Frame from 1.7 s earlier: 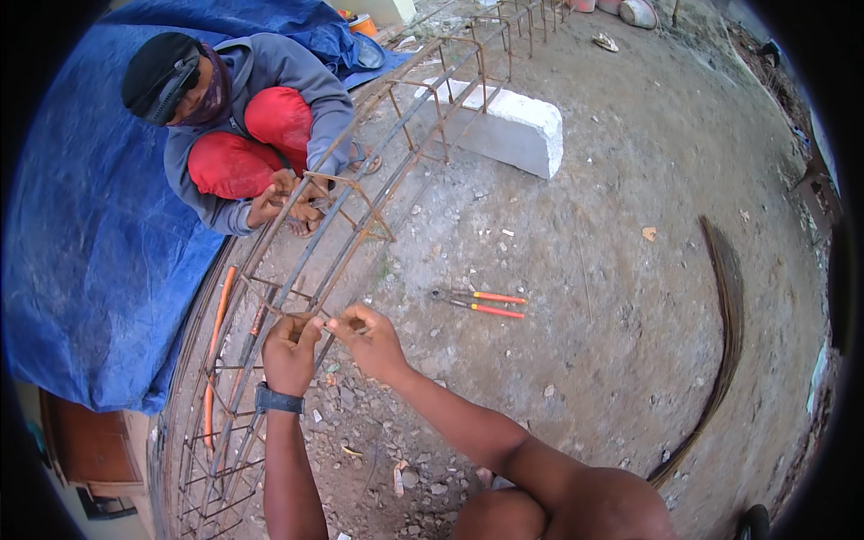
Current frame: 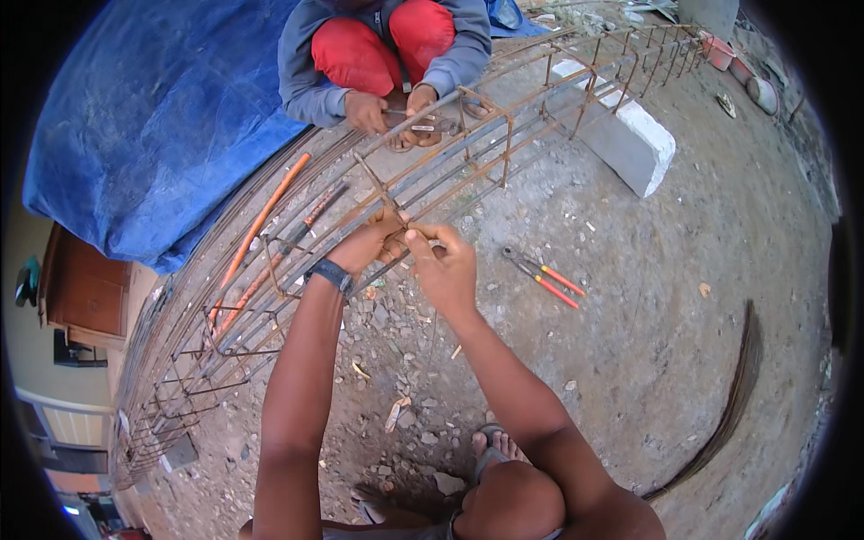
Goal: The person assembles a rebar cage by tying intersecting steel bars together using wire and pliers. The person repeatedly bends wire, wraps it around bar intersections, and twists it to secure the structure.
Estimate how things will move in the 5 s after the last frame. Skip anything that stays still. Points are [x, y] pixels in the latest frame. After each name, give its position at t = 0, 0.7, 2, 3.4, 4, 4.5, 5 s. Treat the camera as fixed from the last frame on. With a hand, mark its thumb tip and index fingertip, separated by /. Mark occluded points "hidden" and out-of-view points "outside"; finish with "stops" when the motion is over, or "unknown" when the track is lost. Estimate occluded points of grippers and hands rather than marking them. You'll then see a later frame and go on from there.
orange-handled pliers: [543, 275] [543, 275] [543, 277] [467, 279] [472, 284] [489, 275] [477, 255]
thin piece of tie wire: [409, 229] [412, 223] [489, 277] [484, 307] [480, 325] hidden hidden
left hand: [403, 219]/[407, 224] [409, 210]/[403, 218] [474, 270]/[498, 262] [519, 338]/[525, 332] [489, 340]/[506, 327] [454, 211]/[469, 237] [463, 212]/[466, 232]
right hand: [417, 244]/[415, 233] [428, 227]/[425, 224] [555, 301]/[561, 289] [483, 322]/[464, 289] [470, 299]/[470, 315] [486, 311]/[497, 288] [485, 284]/[485, 266]

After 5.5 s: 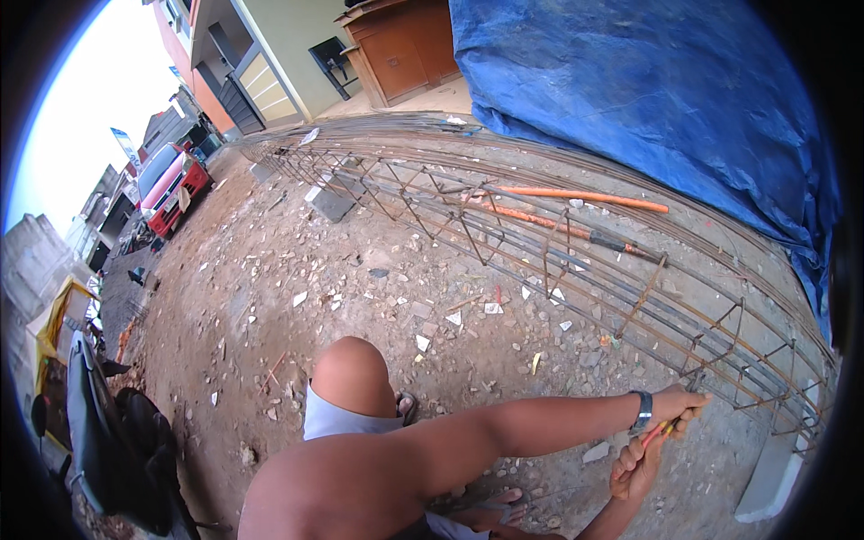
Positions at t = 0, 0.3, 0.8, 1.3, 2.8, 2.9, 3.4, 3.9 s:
orange-handled pliers: [671, 420] [665, 438] [659, 425] [656, 416] [655, 419] [654, 414] [658, 415] [525, 427]
thin piece of tie wire: hidden hidden [615, 502] [597, 508] [589, 490] [592, 483] [597, 451] [599, 424]
square rebar stirrup: [640, 297] [640, 297] [640, 297] [640, 297] [645, 291] [649, 293] [654, 296] [666, 294]
left hand: [708, 394]/[690, 413] [706, 385]/[687, 413] [701, 393]/[681, 408] [695, 396]/[680, 405] [629, 329]/[631, 314] [629, 331]/[630, 317] [626, 340]/[635, 324] [641, 331]/[645, 325]
right hand: [662, 436]/[646, 435] [645, 451]/[670, 440] [650, 449]/[625, 453] [632, 437]/[639, 436] [643, 428]/[636, 428] [642, 430]/[634, 426] [635, 438]/[654, 436] [598, 424]/[604, 429]

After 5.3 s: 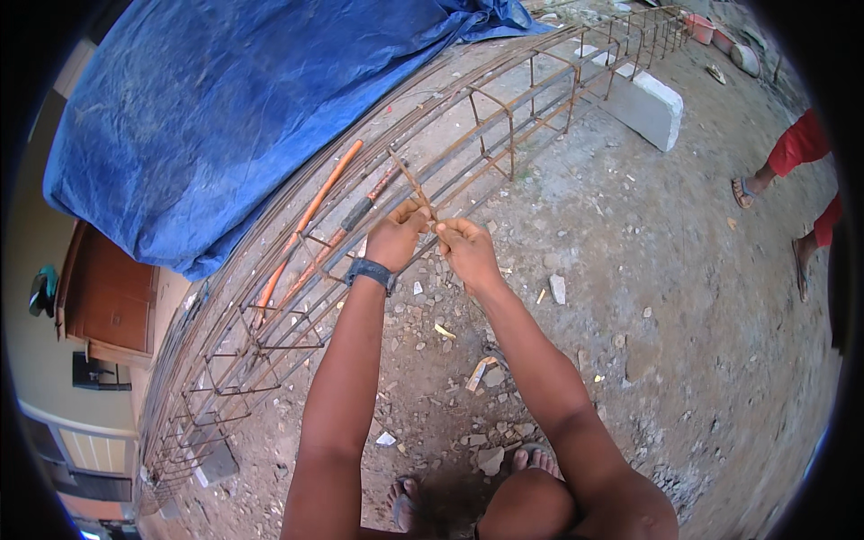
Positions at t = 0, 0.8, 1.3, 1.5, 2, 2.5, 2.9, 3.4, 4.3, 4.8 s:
thin piece of tie wire: [435, 225] [436, 216] [430, 212] [438, 215] [438, 218] [438, 216] [442, 213] [453, 207] [452, 212] [451, 224]
left hand: [423, 212]/[422, 216] [428, 227]/[434, 209] [426, 219]/[432, 214] [428, 214]/[434, 211] [434, 217]/[428, 211] [433, 216]/[424, 212] [439, 216]/[426, 213] [454, 212]/[447, 205] [447, 211]/[437, 206] [435, 213]/[438, 213]
right hand: [439, 229]/[433, 235] [435, 224]/[446, 218] [433, 216]/[440, 209] [443, 217]/[441, 215] [445, 214]/[441, 218] [443, 205]/[439, 218] [438, 201]/[434, 206] [445, 198]/[434, 192] [455, 208]/[455, 206] [451, 214]/[452, 215]

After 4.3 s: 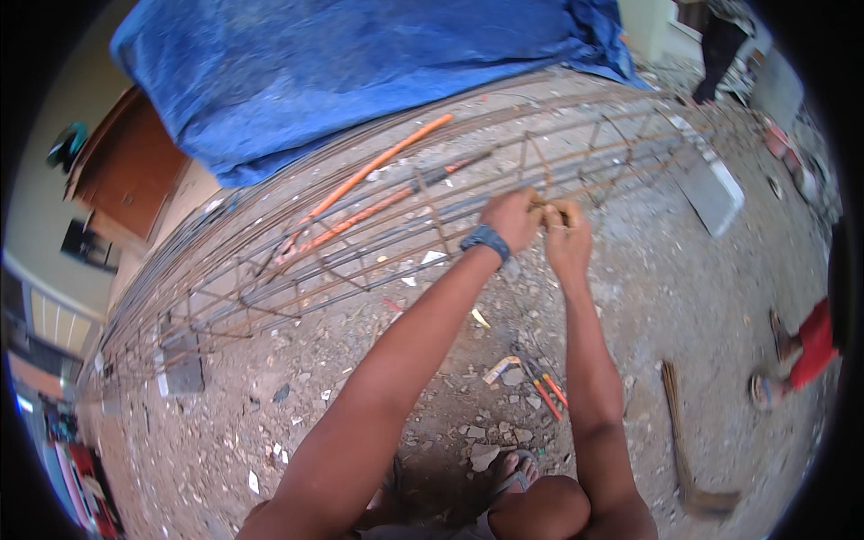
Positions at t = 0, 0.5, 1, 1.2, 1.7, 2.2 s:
thin piece of tie wire: [544, 212] [538, 223] [533, 212] [539, 219] [520, 229] [533, 228]
right hand: [550, 210]/[549, 209] [540, 214]/[540, 215] [539, 224]/[543, 222] [540, 220]/[543, 221] [547, 239]/[523, 252] [522, 411]/[542, 383]

